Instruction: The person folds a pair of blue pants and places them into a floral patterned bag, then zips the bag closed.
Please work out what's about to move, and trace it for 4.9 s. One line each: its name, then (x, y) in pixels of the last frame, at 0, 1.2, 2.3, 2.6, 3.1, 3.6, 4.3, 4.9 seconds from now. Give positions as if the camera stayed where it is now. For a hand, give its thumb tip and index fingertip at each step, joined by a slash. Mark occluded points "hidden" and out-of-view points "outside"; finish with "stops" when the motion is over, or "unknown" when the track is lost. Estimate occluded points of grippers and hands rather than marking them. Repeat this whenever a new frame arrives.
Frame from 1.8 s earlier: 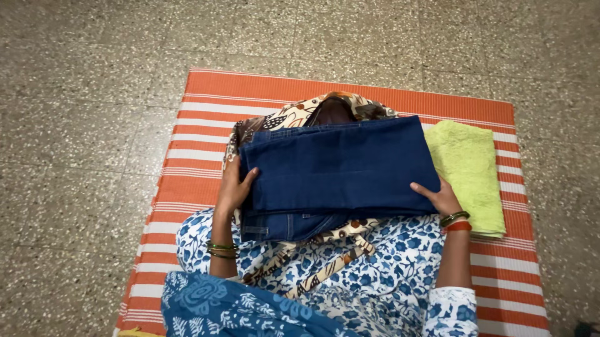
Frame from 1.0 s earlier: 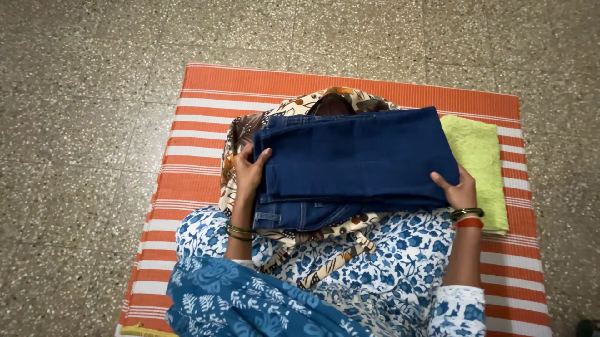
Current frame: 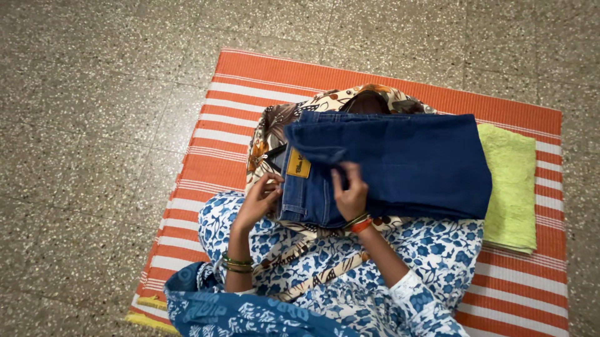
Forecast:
dark blue jeans: (384, 168) (386, 170) (377, 171) (375, 172) (375, 172) (376, 173) (371, 173) (368, 174)
left hand: (282, 189)/(283, 182) (299, 181)/(293, 177) (296, 179)/(289, 182) (297, 200)/(287, 193) (291, 209)/(290, 203) (282, 198)/(274, 202) (272, 203)/(265, 213) (285, 169)/(283, 155)
right hand: (335, 175)/(341, 165) (331, 180)/(337, 181) (317, 182)/(322, 180) (314, 183)/(319, 181) (313, 182)/(318, 181) (316, 180)/(320, 180) (322, 179)/(324, 176) (304, 206)/(305, 207)

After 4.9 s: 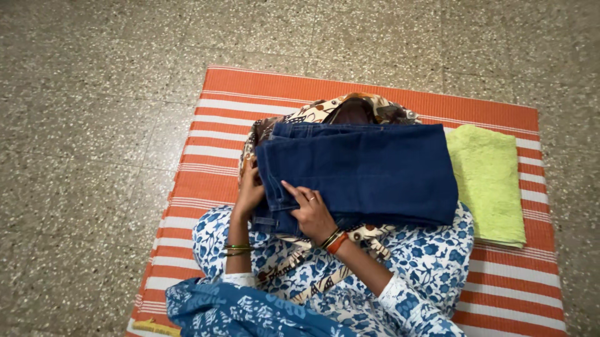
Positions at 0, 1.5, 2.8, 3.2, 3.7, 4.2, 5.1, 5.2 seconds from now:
left hand: (276, 179)/(273, 164) (258, 165)/(258, 176) (254, 166)/(260, 168) (267, 175)/(266, 175) (279, 187)/(272, 185) (271, 177)/(270, 178) stops
right hand: (295, 212)/(296, 214) (445, 150)/(452, 155) (436, 136)/(443, 129) (421, 161)/(449, 134) (434, 197)/(443, 181) (438, 189)/(448, 176) (347, 228)/(359, 209) (346, 227)/(358, 210)

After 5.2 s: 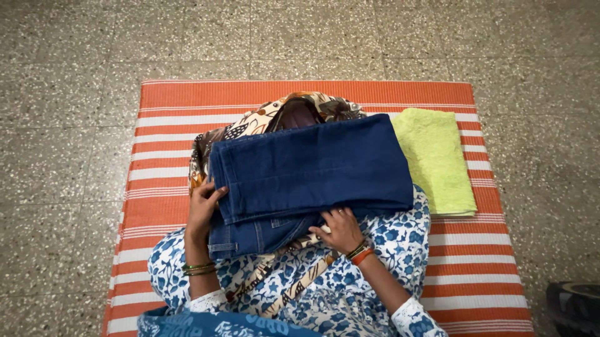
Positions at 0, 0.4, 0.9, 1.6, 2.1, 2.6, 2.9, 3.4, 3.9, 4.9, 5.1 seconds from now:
dark blue jeans: (308, 179) (308, 180) (311, 182) (311, 185) (314, 181) (338, 177) (330, 181) stops
left hand: (226, 189)/(227, 191) (225, 190)/(229, 190) (230, 192)/(232, 190) (226, 194)/(230, 190) (222, 182)/(219, 173) (260, 184)/(245, 171) (256, 186)/(245, 172) (249, 181)/(246, 173) (249, 181)/(247, 172) (241, 176)/(246, 170) (254, 184)/(245, 170)
right hand: (310, 228)/(320, 208) (317, 224)/(329, 213) (408, 192)/(404, 200) (412, 201)/(411, 222) (390, 183)/(399, 176) (414, 172)/(429, 163) (353, 174)/(361, 161) (283, 206)/(271, 180) (276, 204)/(268, 186) (247, 232)/(259, 188) (246, 232)/(256, 186)

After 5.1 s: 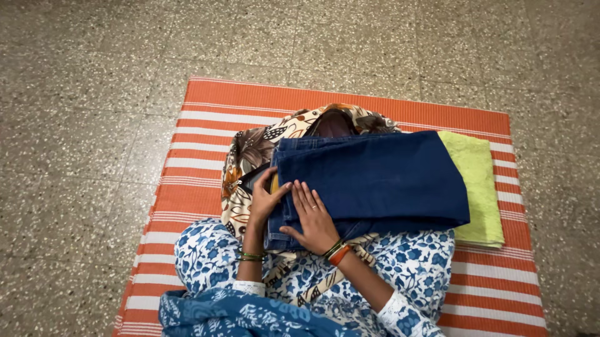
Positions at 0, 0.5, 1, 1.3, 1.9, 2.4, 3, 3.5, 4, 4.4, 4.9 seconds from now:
dark blue jeans: (366, 189) (365, 188) (361, 190) (373, 187) (357, 193) (330, 192) (320, 196) (320, 196) (321, 196) (331, 198) (321, 159)
left hand: (288, 185)/(280, 170) (289, 184)/(281, 167) (287, 185)/(279, 168) (290, 176)/(269, 162) (384, 195)/(375, 169) (304, 166)/(288, 151) (287, 165)/(277, 150) (293, 174)/(264, 174) (303, 197)/(291, 179) (314, 197)/(301, 169) (295, 159)/(286, 152)
right hand: (279, 229)/(294, 186) (391, 193)/(409, 171) (447, 204)/(453, 203) (449, 196)/(466, 195) (417, 202)/(429, 197) (297, 239)/(299, 223) (307, 231)/(326, 177) (298, 225)/(323, 175) (305, 220)/(325, 177) (367, 182)/(365, 179) (355, 192)/(354, 175)

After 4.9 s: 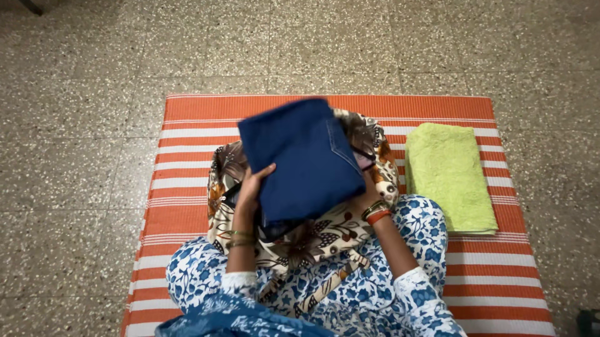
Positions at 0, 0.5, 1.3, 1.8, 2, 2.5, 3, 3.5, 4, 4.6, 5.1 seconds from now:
dark blue jeans: (302, 161) (307, 167) (326, 170) (324, 180) (326, 183) (317, 194) (321, 197) (319, 191) (327, 186) (321, 186) (327, 180)
left hand: (274, 165)/(266, 158) (292, 186)/(276, 154) (315, 198)/(303, 171) (302, 203)/(297, 184) (252, 148)/(283, 157) (289, 132)/(290, 108) (316, 140)/(315, 111) (318, 131)/(320, 105) (326, 134)/(324, 113) (276, 165)/(278, 164) (286, 154)/(286, 152)
right hand: (339, 190)/(337, 173) (360, 201)/(370, 204) (364, 172)/(370, 172) (340, 161)/(351, 149) (346, 167)/(359, 149) (334, 173)/(343, 146) (330, 170)/(337, 145) (326, 159)/(341, 136) (344, 151)/(360, 139) (344, 155)/(368, 138) (302, 184)/(339, 146)

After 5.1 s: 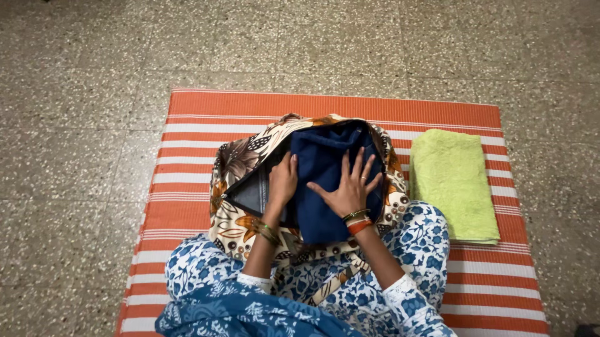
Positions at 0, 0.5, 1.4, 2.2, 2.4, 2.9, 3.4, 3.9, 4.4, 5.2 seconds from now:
dark blue jeans: (335, 183) (339, 179) (344, 178) (343, 181) (342, 181) (348, 184) (345, 181) (346, 177) (346, 173) (345, 171)
left hand: (294, 155)/(294, 154) (306, 156)/(295, 143) (294, 135)/(296, 115) (294, 155)/(299, 143) (291, 151)/(297, 140) (286, 151)/(292, 144) (290, 162)/(294, 149) (318, 235)/(307, 217) (314, 243)/(315, 230) (292, 183)/(291, 179)
right hand: (310, 186)/(348, 150) (318, 182)/(352, 144) (296, 176)/(326, 137) (296, 173)/(320, 139) (302, 169)/(322, 137) (316, 179)/(325, 142) (303, 177)/(328, 143) (313, 218)/(330, 166) (312, 220)/(331, 166) (300, 197)/(300, 156)

